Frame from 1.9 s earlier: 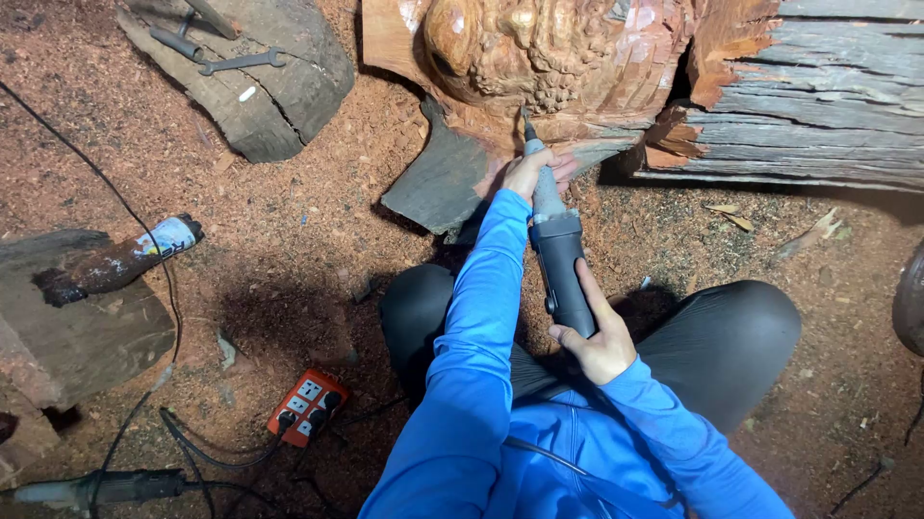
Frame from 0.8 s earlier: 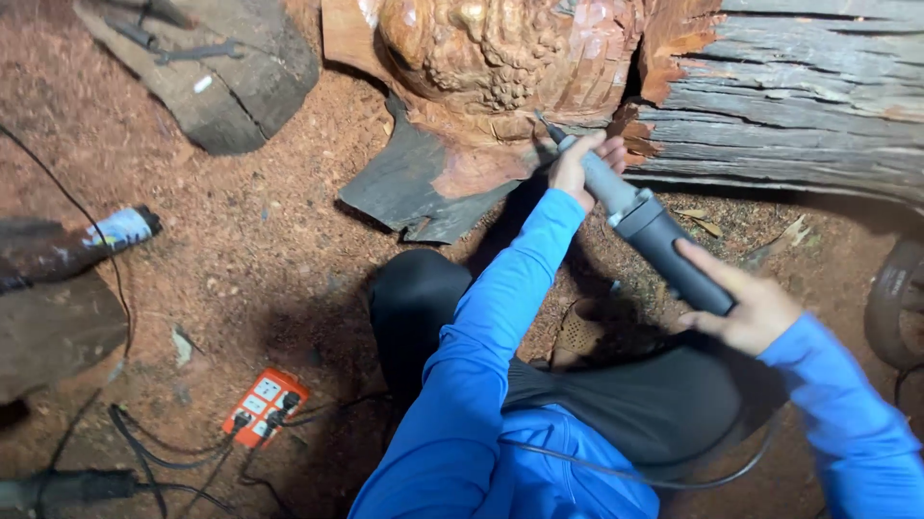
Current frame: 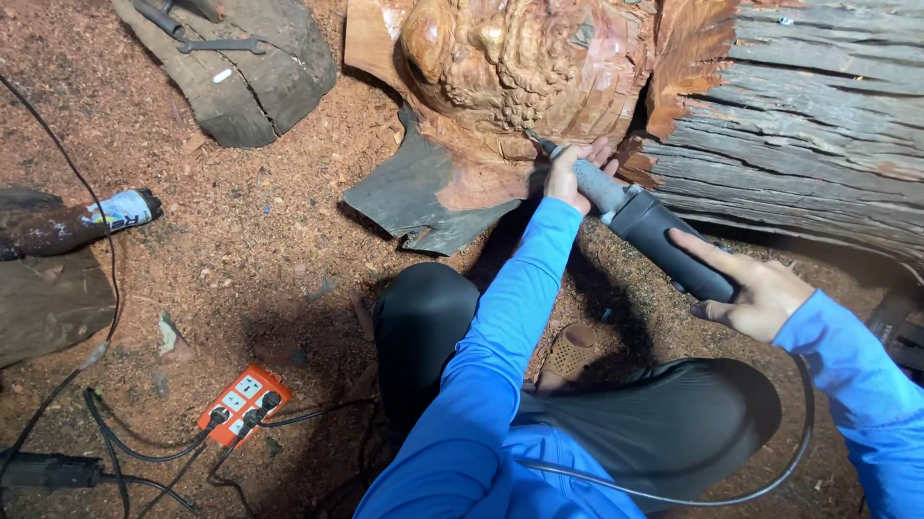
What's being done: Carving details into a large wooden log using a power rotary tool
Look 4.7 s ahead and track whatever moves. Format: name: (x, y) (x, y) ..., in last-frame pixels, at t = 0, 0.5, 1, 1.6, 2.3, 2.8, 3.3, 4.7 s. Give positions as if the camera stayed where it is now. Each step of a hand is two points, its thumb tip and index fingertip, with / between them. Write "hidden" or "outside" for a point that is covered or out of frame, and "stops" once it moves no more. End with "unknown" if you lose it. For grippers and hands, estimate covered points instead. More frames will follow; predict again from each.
grey and black power rotary tool: (637, 216) (631, 212) (637, 218) (641, 219) (639, 215) (635, 215) (636, 217) (618, 262)
left hand: (589, 147)/(588, 147) (603, 137)/(595, 137) (624, 132)/(615, 128) (593, 147)/(589, 150) (591, 147)/(588, 148) (585, 150)/(583, 152) (596, 146)/(590, 146) (594, 183)/(588, 192)
right hand: (706, 313)/(674, 233) (684, 303)/(676, 226) (683, 303)/(671, 231) (703, 309)/(677, 234) (703, 305)/(676, 228) (700, 304)/(671, 228) (697, 310)/(676, 235) (654, 365)/(660, 288)

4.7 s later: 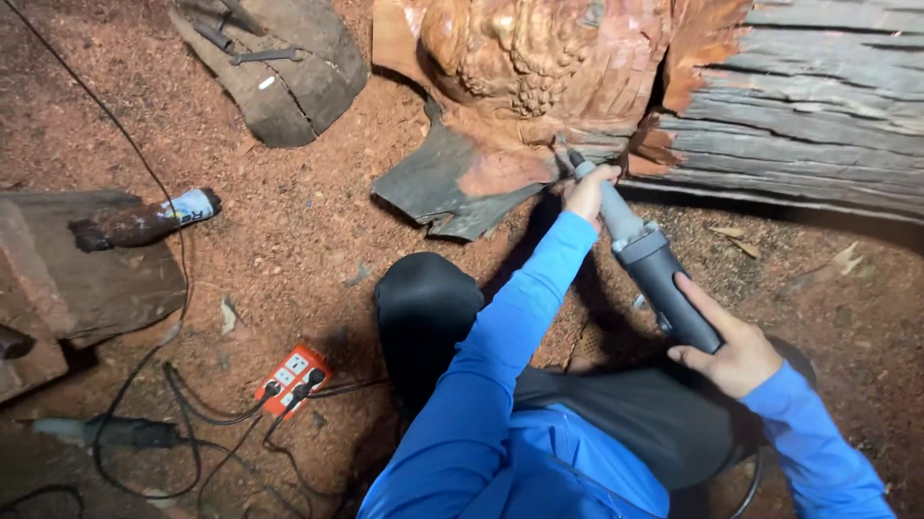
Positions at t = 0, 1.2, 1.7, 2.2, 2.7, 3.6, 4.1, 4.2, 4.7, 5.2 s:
grey and black power rotary tool: (641, 251) (562, 253) (552, 247) (553, 233) (551, 228) (576, 213) (580, 223) (579, 225) (569, 226) (563, 230)
left hand: (617, 171)/(612, 181) (583, 180)/(575, 191) (575, 176)/(566, 182) (575, 164)/(566, 173) (567, 157)/(557, 164) (558, 144)/(563, 151) (566, 154)/(562, 159) (568, 155)/(569, 159) (562, 151)/(560, 156) (564, 158)/(569, 164)
right hand: (675, 355)/(681, 276) (546, 342)/(582, 278) (526, 330)/(567, 266) (529, 312)/(571, 249) (535, 308)/(569, 243) (597, 296)/(603, 216) (594, 306)/(609, 230) (591, 309)/(607, 234) (563, 311)/(585, 245) (563, 314)/(589, 244)

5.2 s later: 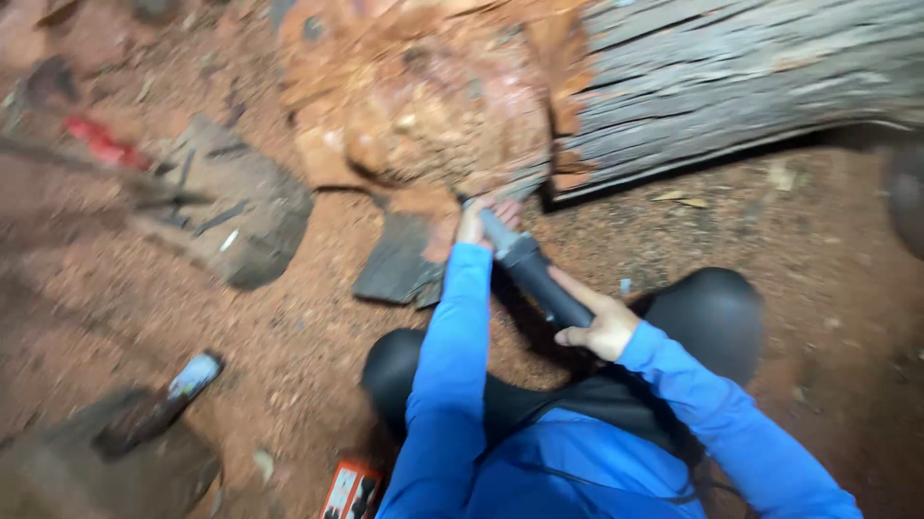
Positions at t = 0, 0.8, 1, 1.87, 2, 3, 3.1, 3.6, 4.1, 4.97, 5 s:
grey and black power rotary tool: (523, 261) (571, 274) (586, 275) (578, 231) (577, 228) (576, 231) (578, 231) (578, 233) (584, 222) (572, 213) (572, 214)
left hand: (499, 199)/(505, 201) (530, 196)/(527, 197) (548, 198)/(544, 200) (541, 167)/(528, 177) (540, 163)/(526, 173) (531, 175)/(526, 173) (530, 175)/(525, 172) (538, 172)/(530, 169) (536, 159)/(525, 167) (536, 146)/(521, 151) (536, 146)/(521, 151)
right hand: (549, 335)/(545, 268) (635, 342)/(617, 301) (653, 356)/(638, 283) (627, 301)/(619, 236) (627, 296)/(618, 232) (631, 299)/(617, 236) (630, 298)/(616, 234) (629, 301)/(616, 237) (637, 294)/(624, 226) (612, 292)/(613, 223) (612, 292)/(613, 223)

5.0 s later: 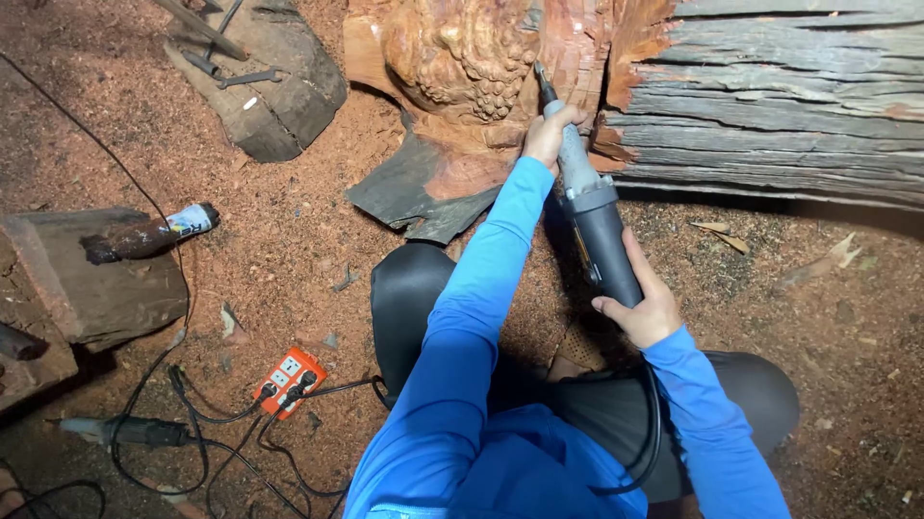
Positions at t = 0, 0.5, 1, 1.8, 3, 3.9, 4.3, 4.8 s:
grey and black power rotary tool: (592, 203) (609, 199) (612, 196) (606, 197) (589, 200) (565, 208) stops
left hand: (586, 116)/(571, 118) (586, 114)/(569, 120) (603, 106)/(589, 112) (588, 111)/(574, 116) (568, 109)/(569, 106) (564, 114)/(561, 122) (561, 122)/(560, 130) (557, 120)/(554, 126)
right hand: (594, 298)/(626, 227) (624, 296)/(646, 219) (622, 292)/(650, 217) (620, 291)/(644, 216) (611, 300)/(628, 228) (565, 314)/(590, 240) stops

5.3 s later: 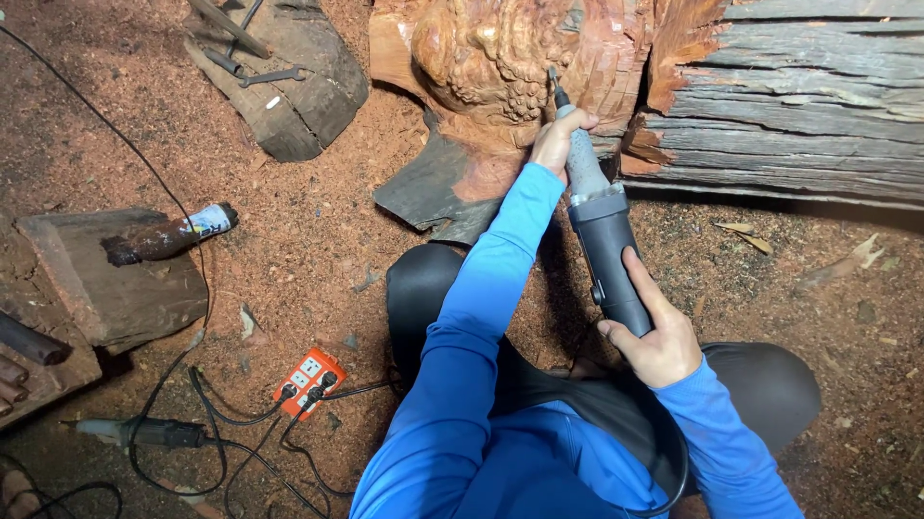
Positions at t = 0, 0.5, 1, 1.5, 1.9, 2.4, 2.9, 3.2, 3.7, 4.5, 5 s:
grey and black power rotary tool: (599, 212) (597, 213) (597, 215) (596, 213) (591, 212) (598, 210) (599, 214) (599, 211) (611, 225) (608, 229) (603, 230)
left hand: (595, 121)/(592, 128) (595, 122)/(592, 127) (582, 127)/(581, 134) (585, 124)/(584, 131) (579, 125)/(579, 130) (589, 117)/(588, 123) (584, 125)/(584, 128) (585, 123)/(582, 128) (600, 136)/(595, 137) (594, 145)/(592, 147) (588, 148)/(583, 152)
right hand: (601, 322)/(627, 250) (601, 324)/(628, 250) (613, 325)/(627, 245) (605, 318)/(624, 244) (606, 318)/(623, 241) (604, 319)/(626, 242) (614, 321)/(632, 244) (615, 319)/(631, 243) (618, 331)/(638, 256) stops

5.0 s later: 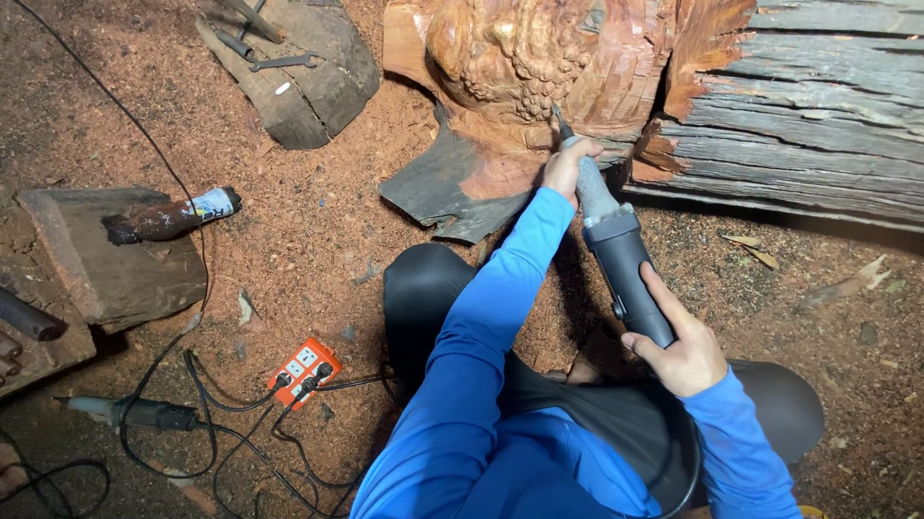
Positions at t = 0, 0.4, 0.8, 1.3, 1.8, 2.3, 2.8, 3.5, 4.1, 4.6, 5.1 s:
grey and black power rotary tool: (612, 234) (605, 242) (618, 254) (612, 259) (595, 262) (582, 263) (582, 259) (577, 250) (573, 247) (572, 243) (576, 233)
left hand: (601, 148)/(595, 152) (594, 157)/(586, 161) (615, 168)/(617, 171) (602, 177)/(594, 182) (601, 177)/(602, 181) (592, 182)/(588, 188) (590, 180)/(587, 184) (586, 172)/(582, 181) (584, 167)/(578, 173) (587, 166)/(582, 169) (579, 153)/(575, 159)
right hand: (621, 335)/(642, 262) (617, 342)/(635, 275) (629, 358)/(652, 290) (627, 357)/(643, 290) (603, 358)/(625, 294) (584, 357)/(605, 294) (583, 360)/(605, 294) (578, 348)/(597, 282) (572, 342)/(594, 275) (562, 333)/(590, 268) (583, 323)/(596, 255)

